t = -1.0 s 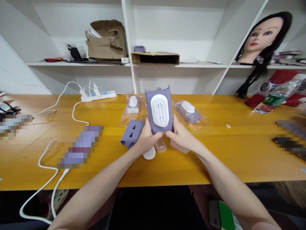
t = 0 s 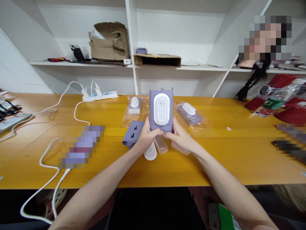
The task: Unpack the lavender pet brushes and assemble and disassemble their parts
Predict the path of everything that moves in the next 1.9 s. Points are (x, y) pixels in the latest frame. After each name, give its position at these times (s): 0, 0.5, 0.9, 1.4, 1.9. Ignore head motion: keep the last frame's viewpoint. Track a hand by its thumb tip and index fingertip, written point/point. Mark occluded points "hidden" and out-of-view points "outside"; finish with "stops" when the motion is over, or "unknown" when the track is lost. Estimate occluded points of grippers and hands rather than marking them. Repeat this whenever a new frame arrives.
lavender pet brush with white oval bristle pad: (161, 111) (170, 117) (169, 117) (181, 124) (176, 122)
left hand: (161, 131)/(159, 118) (172, 139)/(169, 124) (174, 139)/(169, 127) (179, 148)/(173, 142) (178, 145)/(173, 135)
right hand: (163, 133)/(162, 119) (179, 113)/(170, 109) (178, 114)/(169, 110) (198, 105)/(168, 107) (191, 103)/(167, 105)

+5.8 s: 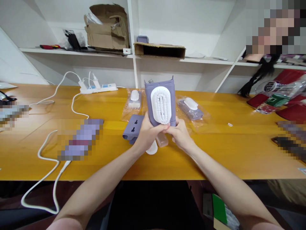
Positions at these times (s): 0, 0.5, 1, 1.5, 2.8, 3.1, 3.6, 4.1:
lavender pet brush with white oval bristle pad: (161, 104) (159, 101) (157, 100) (158, 101) (155, 97) (154, 98) (154, 99) (156, 100)
left hand: (170, 123)/(160, 111) (168, 117)/(161, 110) (169, 114)/(163, 108) (167, 111)/(164, 110) (163, 101)/(160, 105) (162, 104)/(160, 106) (168, 107)/(161, 107) unknown
right hand: (161, 129)/(162, 124) (159, 124)/(162, 122) (156, 125)/(159, 119) (154, 125)/(159, 120) (157, 118)/(164, 116) (157, 119)/(163, 115) (158, 119)/(164, 115) (160, 127)/(160, 123)

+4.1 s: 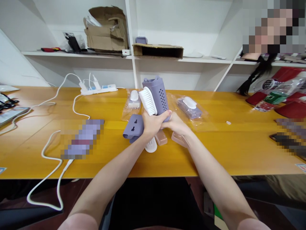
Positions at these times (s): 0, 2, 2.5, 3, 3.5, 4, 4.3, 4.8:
lavender pet brush with white oval bristle pad: (155, 99) (150, 99) (152, 99) (150, 101) (148, 102) (148, 102) (149, 101) (151, 103)
right hand: (159, 125)/(159, 121) (156, 117)/(160, 115) (158, 119)/(161, 116) (157, 119)/(161, 117) (161, 115)/(162, 116) (163, 115)/(164, 115) (162, 116)/(163, 116) (156, 118)/(161, 118)

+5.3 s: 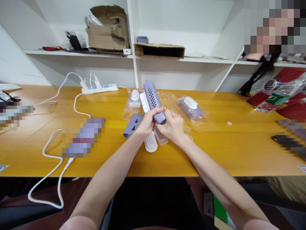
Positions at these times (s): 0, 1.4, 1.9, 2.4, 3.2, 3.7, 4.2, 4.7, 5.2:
lavender pet brush with white oval bristle pad: (153, 102) (156, 100) (161, 98) (162, 98) (157, 100) (156, 99) (162, 101) (156, 104) (161, 105)
left hand: (163, 107)/(161, 109) (163, 103)/(163, 104) (160, 99)/(164, 105) (164, 103)/(165, 105) (169, 107)/(164, 108) (168, 108)/(162, 106) (161, 114)/(163, 110) (160, 115)/(169, 110) (163, 117)/(169, 111)
right hand: (158, 119)/(162, 118) (157, 118)/(161, 116) (160, 118)/(164, 115) (161, 117)/(165, 115) (160, 118)/(165, 118) (159, 119)/(164, 118) (164, 119)/(163, 117) (161, 123)/(155, 119) (167, 123)/(161, 119)

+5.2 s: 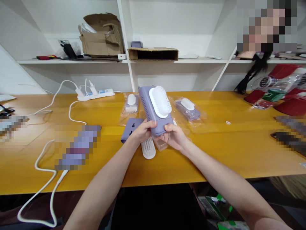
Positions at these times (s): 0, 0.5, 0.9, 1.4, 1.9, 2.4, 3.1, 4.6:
lavender pet brush with white oval bristle pad: (156, 109) (155, 108) (150, 105) (151, 107) (148, 110) (149, 108) (149, 112) (145, 117)
left hand: (158, 121)/(165, 115) (158, 122)/(164, 114) (160, 118)/(160, 110) (163, 115)/(159, 108) (154, 108)/(155, 110) (158, 111)/(153, 107) (145, 103)/(146, 101) (126, 105)/(150, 99)
right hand: (163, 127)/(157, 123) (162, 128)/(155, 126) (158, 127)/(159, 116) (151, 131)/(162, 120) (150, 133)/(159, 119) (151, 134)/(160, 120) (152, 135)/(160, 120) (154, 141)/(156, 134)

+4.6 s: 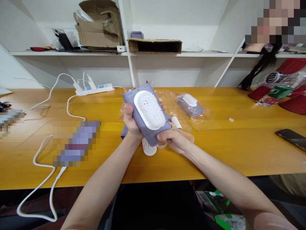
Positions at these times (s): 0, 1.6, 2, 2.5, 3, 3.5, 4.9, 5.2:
lavender pet brush with white oval bristle pad: (147, 113) (145, 113) (149, 115) (149, 115) (154, 109) (152, 109) (164, 100) (182, 112)
left hand: (126, 100)/(151, 94) (125, 97)/(153, 93) (134, 104)/(157, 96) (133, 103)/(156, 98) (144, 100)/(148, 98) (139, 100)/(147, 99) (167, 120)/(163, 105) (173, 130)/(171, 109)
right hand: (156, 138)/(157, 131) (160, 132)/(157, 125) (157, 140)/(154, 127) (156, 140)/(164, 138) (155, 127)/(163, 126) (153, 130)/(157, 121) (169, 109)/(170, 118) (206, 93)/(181, 93)

